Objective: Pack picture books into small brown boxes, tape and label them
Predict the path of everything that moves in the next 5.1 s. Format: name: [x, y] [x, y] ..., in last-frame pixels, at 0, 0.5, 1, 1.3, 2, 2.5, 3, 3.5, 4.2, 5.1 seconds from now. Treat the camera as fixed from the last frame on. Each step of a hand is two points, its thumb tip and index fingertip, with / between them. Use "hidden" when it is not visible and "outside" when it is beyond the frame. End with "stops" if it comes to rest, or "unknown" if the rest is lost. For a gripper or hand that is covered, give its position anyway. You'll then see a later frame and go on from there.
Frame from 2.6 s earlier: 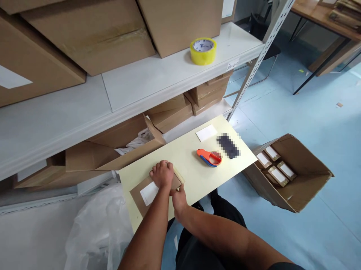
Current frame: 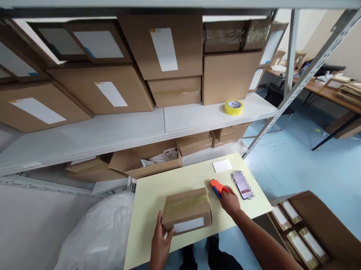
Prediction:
small brown cardboard box: [187, 210] [194, 205] [190, 205] [189, 207] [189, 211] stops
orange and blue tape dispenser: [219, 190] [203, 108] [199, 111] stops
stack of white labels: [222, 166] [222, 166] [222, 166] [222, 165] [216, 167] [214, 170] [214, 171] [211, 169] [219, 166] [221, 165]
white adhesive label: hidden hidden hidden hidden hidden hidden [211, 157] [209, 158] [201, 169] [203, 171]
left hand: [172, 225]/[159, 211] [175, 224]/[167, 211] [180, 217]/[180, 203] [184, 202]/[185, 189] [210, 174]/[212, 174] [210, 175]/[211, 178] [209, 158]/[207, 162] [204, 158]/[205, 160] [195, 169]/[195, 174] [197, 174]/[198, 179]
right hand: [223, 197]/[220, 194] [208, 113]/[209, 112] [212, 130]/[210, 126] [216, 170]/[221, 162] [219, 176]/[214, 176] [226, 179]/[224, 176] [215, 177]/[217, 170] [210, 174]/[213, 166] [212, 170]/[209, 166] [211, 163]/[211, 163]

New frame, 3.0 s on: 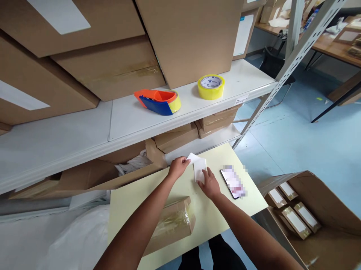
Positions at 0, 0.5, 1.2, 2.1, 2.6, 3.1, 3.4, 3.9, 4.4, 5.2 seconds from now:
stack of white labels: [200, 170] [197, 168] [205, 164] [207, 162] [208, 163] [204, 168] stops
white adhesive label: [192, 158] [191, 159] [183, 172] [185, 176] [166, 180] [111, 245] outside outside outside outside
left hand: [190, 160]/[188, 165] [185, 160]/[186, 162] [176, 174]/[176, 180] [179, 180]/[179, 186] [159, 182]/[159, 190] [85, 260]/outside outside outside outside outside
right hand: [200, 180]/[202, 171] [196, 176]/[198, 165] [197, 170]/[193, 165] [196, 162]/[197, 161] [196, 162]/[197, 158] [138, 221]/[142, 214] outside outside outside [122, 233]/[136, 230]

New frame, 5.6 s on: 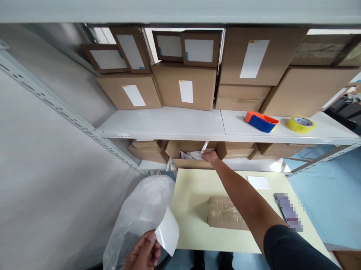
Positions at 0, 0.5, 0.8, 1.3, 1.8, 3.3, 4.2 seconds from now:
small brown cardboard box: [227, 214] [227, 214] [227, 214] [232, 206] [230, 210] [231, 212] [232, 213]
white adhesive label: [168, 231] [200, 212] [226, 213] [294, 218] [252, 209] [233, 211] [231, 212]
left hand: [154, 232]/[154, 240] [199, 216]/[199, 226] unknown

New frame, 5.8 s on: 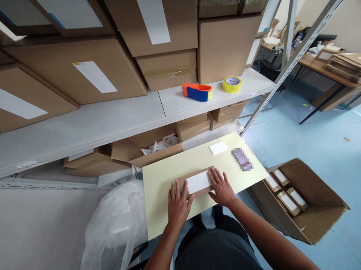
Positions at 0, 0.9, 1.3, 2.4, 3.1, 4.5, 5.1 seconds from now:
small brown cardboard box: [196, 184] [198, 185] [253, 197] [278, 208] [278, 208] hidden hidden
white adhesive label: [198, 182] [199, 185] [252, 199] [279, 207] [279, 207] hidden hidden
left hand: [192, 194]/[186, 181] [190, 188]/[185, 183] [291, 203]/[276, 186] unknown

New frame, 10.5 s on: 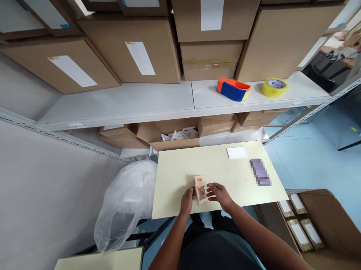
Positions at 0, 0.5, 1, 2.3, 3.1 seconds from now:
orange and blue tape dispenser: [234, 89] [234, 89] [234, 89] [231, 92] [240, 173]
small pink picture book: [201, 190] [205, 189] [203, 188] [163, 159] [166, 159]
left hand: [193, 188]/[197, 188] [198, 197]/[197, 187] [199, 198]/[198, 188] [167, 167]/[161, 161] [199, 203]/[197, 191]
right hand: [209, 185]/[208, 187] [212, 183]/[211, 185] [209, 183]/[209, 184] [225, 95]/[230, 86] [243, 179]/[242, 177]

